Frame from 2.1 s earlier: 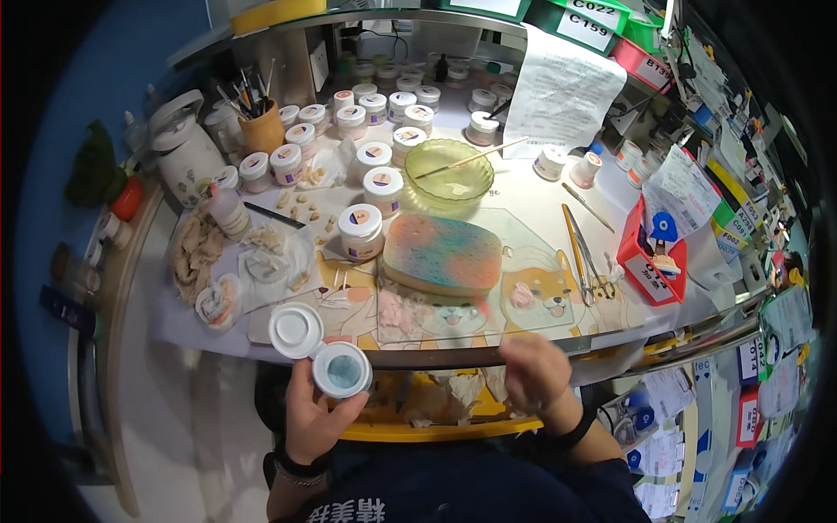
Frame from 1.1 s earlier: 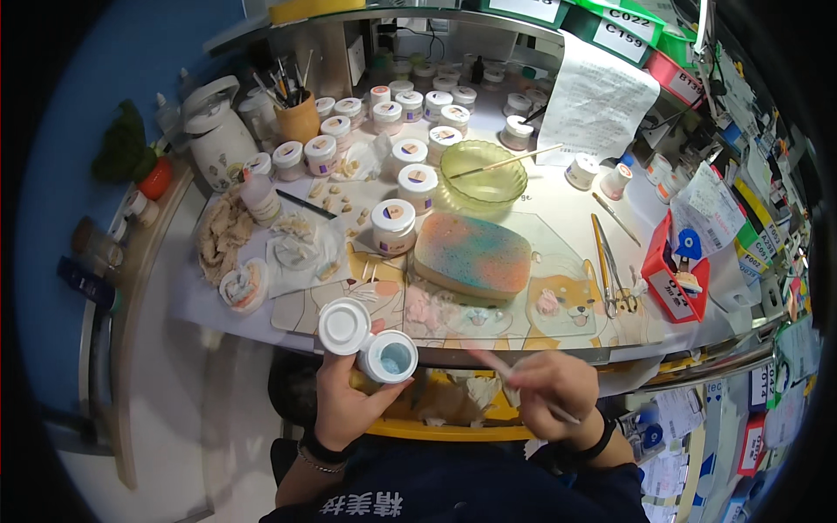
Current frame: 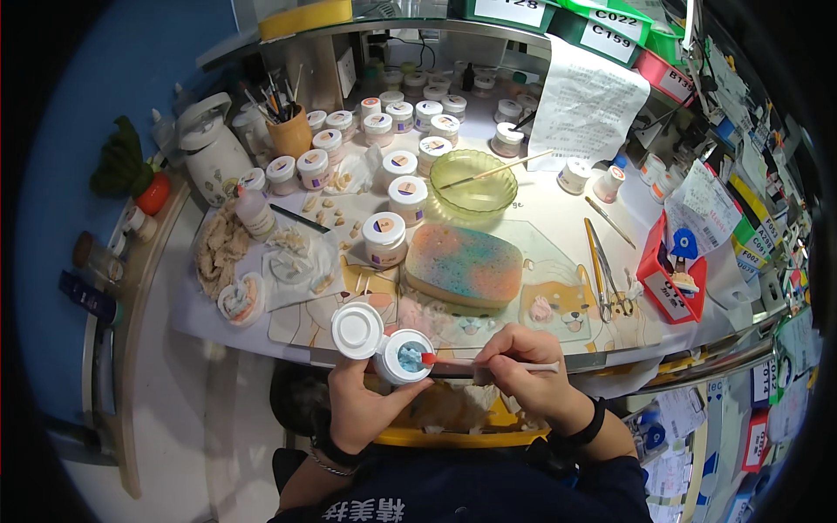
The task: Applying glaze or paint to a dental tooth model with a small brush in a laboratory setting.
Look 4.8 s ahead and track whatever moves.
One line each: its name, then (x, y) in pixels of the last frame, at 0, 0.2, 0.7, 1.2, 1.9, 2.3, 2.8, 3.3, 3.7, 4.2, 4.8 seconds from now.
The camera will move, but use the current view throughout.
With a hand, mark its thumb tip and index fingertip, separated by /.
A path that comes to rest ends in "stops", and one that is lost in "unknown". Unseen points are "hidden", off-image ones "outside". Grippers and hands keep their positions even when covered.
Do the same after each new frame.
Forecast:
white flip-lid jar of blue powder: (405, 357) (404, 352) (384, 355) (408, 367) (410, 361) (410, 351) (348, 368) (167, 377) (169, 336) (180, 282) (183, 281)
red-tipped mixing spatula: (490, 363) (505, 358) (498, 363) (479, 386) (485, 369) (513, 355) (508, 358) (517, 353) (528, 356) stops
left hand: (423, 382)/(394, 335) (423, 377)/(393, 335) (408, 377)/(372, 336) (416, 388)/(395, 341) (427, 384)/(398, 335) (420, 373)/(396, 330) (374, 395)/(336, 336) (152, 388)/(136, 381) (173, 338)/(159, 330) (189, 283)/(169, 264) (271, 214)/(262, 192)
right hand: (491, 362)/(480, 364) (516, 356)/(504, 359) (502, 373)/(499, 360) (478, 394)/(470, 389) (488, 365)/(479, 369) (520, 351)/(509, 351) (509, 361)/(506, 352) (530, 369)/(523, 360) (536, 360)/(530, 353) (535, 365)/(530, 359) (532, 368)/(530, 365)

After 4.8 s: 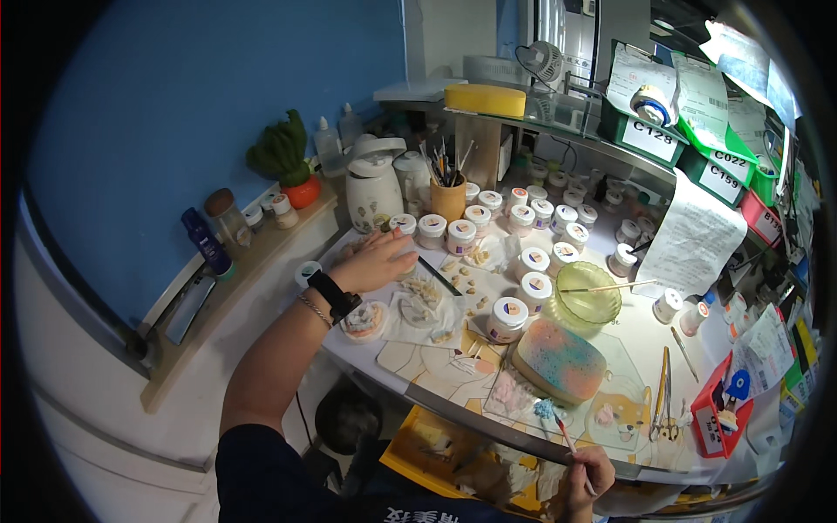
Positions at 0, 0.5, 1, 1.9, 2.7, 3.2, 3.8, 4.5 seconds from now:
red-tipped mixing spatula: (574, 452) (576, 448) (577, 450) (562, 450) (563, 447) (553, 449) stops
glaze liquid squeeze bottle: (388, 241) (230, 267) (428, 411) (506, 410) stops
left hand: (415, 260)/(409, 237) (255, 299)/(211, 239) (428, 447)/(410, 373) (488, 426)/(507, 393) (493, 422)/(515, 389) stops
right hand: (578, 461)/(577, 458) (581, 458)/(578, 451) (580, 461)/(580, 450) (561, 456)/(563, 444) (561, 452)/(563, 441) (549, 460)/(551, 447) (549, 457)/(560, 445) (548, 458)/(559, 446)

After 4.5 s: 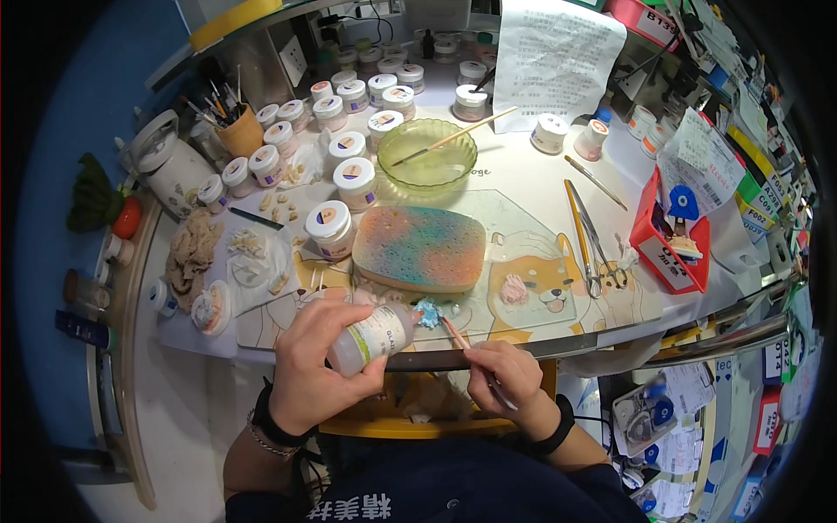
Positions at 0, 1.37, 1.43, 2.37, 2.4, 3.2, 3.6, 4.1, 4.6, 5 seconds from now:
red-tipped mixing spatula: (471, 354) (464, 351) (461, 350) (471, 360) (471, 361) (465, 358) (459, 358) (455, 360) (463, 349) (486, 354)
glaze liquid squeeze bottle: (373, 337) (340, 343) (338, 344) (362, 345) (363, 345) (374, 339) (350, 337) (172, 365) (153, 369) (137, 323)
left hand: (373, 361)/(364, 313) (344, 368)/(326, 320) (342, 371)/(323, 322) (369, 365)/(352, 324) (371, 363)/(355, 324) (372, 356)/(363, 315) (352, 358)/(336, 311) (168, 387)/(173, 340) (152, 369)/(145, 351) (165, 317)/(147, 311)
right hand: (471, 365)/(471, 351) (471, 365)/(461, 351) (468, 365)/(455, 352) (466, 370)/(467, 353) (465, 369)/(467, 354) (460, 371)/(463, 355) (459, 377)/(457, 360) (464, 380)/(449, 368) (467, 370)/(457, 351) (488, 375)/(484, 362)

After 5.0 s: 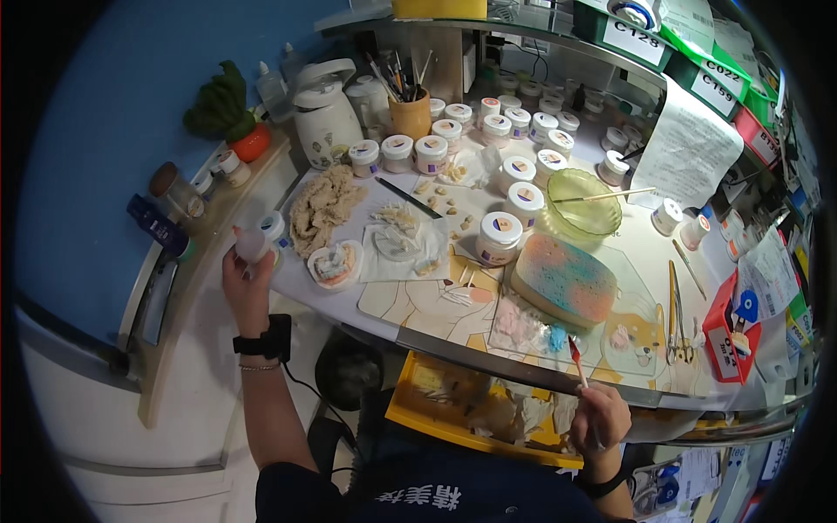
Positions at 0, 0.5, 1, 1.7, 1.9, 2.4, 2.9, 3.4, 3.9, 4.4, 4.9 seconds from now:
white flip-lid jar of blue powder: (273, 229) (273, 229) (273, 229) (302, 190) (307, 184) stops
red-tipped mixing spatula: (585, 384) (571, 387) (566, 389) (569, 386) (574, 387) (577, 386) (560, 391) (562, 382) (565, 382) (560, 388) (565, 378)
glaze liquid squeeze bottle: (251, 246) (275, 239) stops
left hand: (266, 253)/(244, 239) (273, 249)/(254, 237) (242, 226)/(246, 214) (254, 176)/(289, 195) (249, 171)/(291, 190) (159, 264)/(188, 259) (458, 424)/(453, 408) (482, 454)/(485, 437) stops
right hand: (577, 403)/(584, 389) (564, 406)/(574, 393) (555, 410)/(564, 393) (564, 410)/(567, 397) (560, 412)/(569, 396) (565, 412)/(573, 397) (559, 410)/(555, 400) (553, 406)/(561, 389) (566, 402)/(565, 387) (550, 411)/(557, 389) (555, 403)/(562, 382)

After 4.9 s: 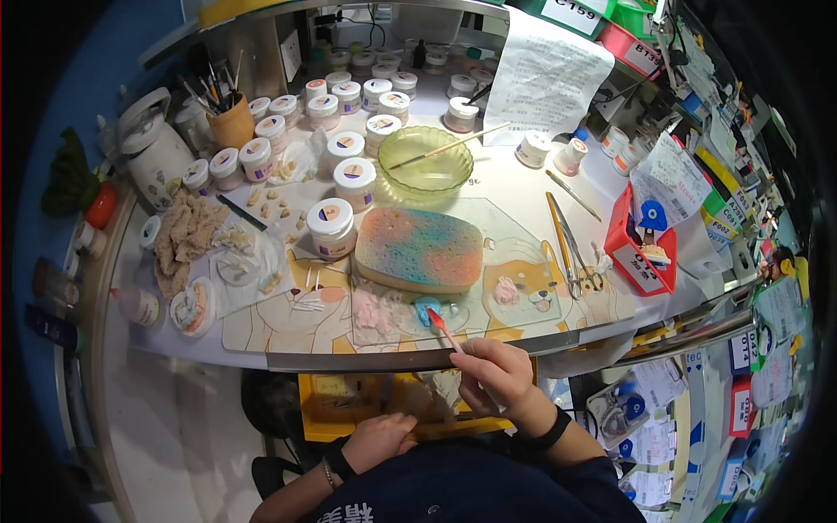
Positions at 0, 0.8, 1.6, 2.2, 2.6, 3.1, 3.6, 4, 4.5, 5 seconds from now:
red-tipped mixing spatula: (459, 350) (457, 361) (462, 357) (452, 359) (440, 383) (362, 374) (373, 359) (382, 347) (393, 331) (395, 330)
wooden-handled paintbrush: (446, 146) (446, 146) (446, 146) (446, 146) (446, 146) (448, 146) (452, 156) (511, 227) (519, 275) (514, 289)
left hand: (415, 446)/(411, 426) (415, 446)/(413, 425) (415, 445)/(409, 428) (427, 405)/(432, 390) (426, 377)/(447, 374) (373, 382)/(385, 387) (390, 375)/(402, 376) (396, 377)/(409, 370) (388, 372)/(400, 363) (385, 366)/(399, 357)
right hand: (459, 378)/(455, 358) (467, 384)/(457, 369) (468, 376)/(459, 363) (453, 388)/(450, 368) (447, 422)/(438, 402) (478, 137)/(478, 149) (457, 138)/(448, 146) (494, 230)/(485, 235) (493, 286)/(483, 276) (495, 290)/(491, 288)

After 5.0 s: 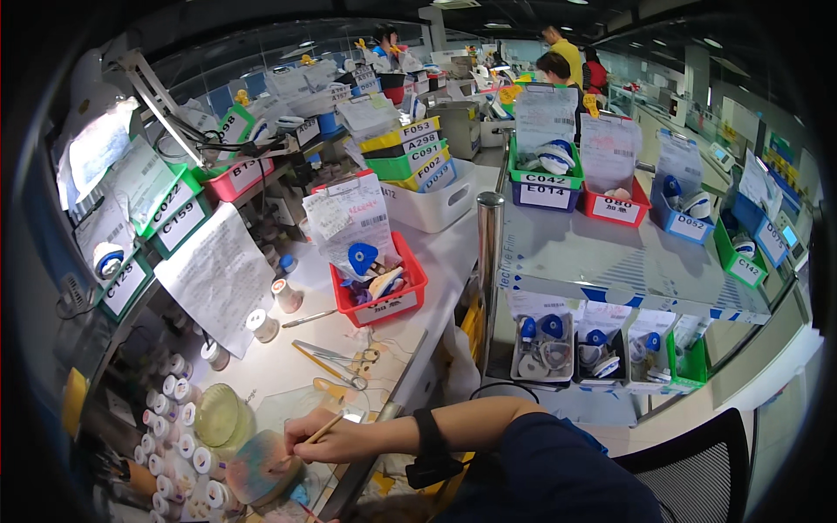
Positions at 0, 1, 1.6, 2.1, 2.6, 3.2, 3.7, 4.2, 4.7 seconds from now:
red-tipped mixing spatula: (310, 513) (299, 510) outside (345, 522) stops
wooden-handled paintbrush: (314, 438) (377, 478) (364, 488) (353, 482) (358, 479) (355, 483) stops
left hand: outside/(333, 522) outside/(326, 520) outside/(341, 510) outside/(348, 510) outside/(350, 513) stops
right hand: (301, 454)/(301, 454) (361, 490)/(350, 488) (373, 491)/(356, 495) (361, 480)/(346, 483) (364, 478)/(349, 481) (366, 480)/(350, 484) (365, 486)/(349, 491) (365, 480)/(349, 484) (364, 482)/(348, 484)

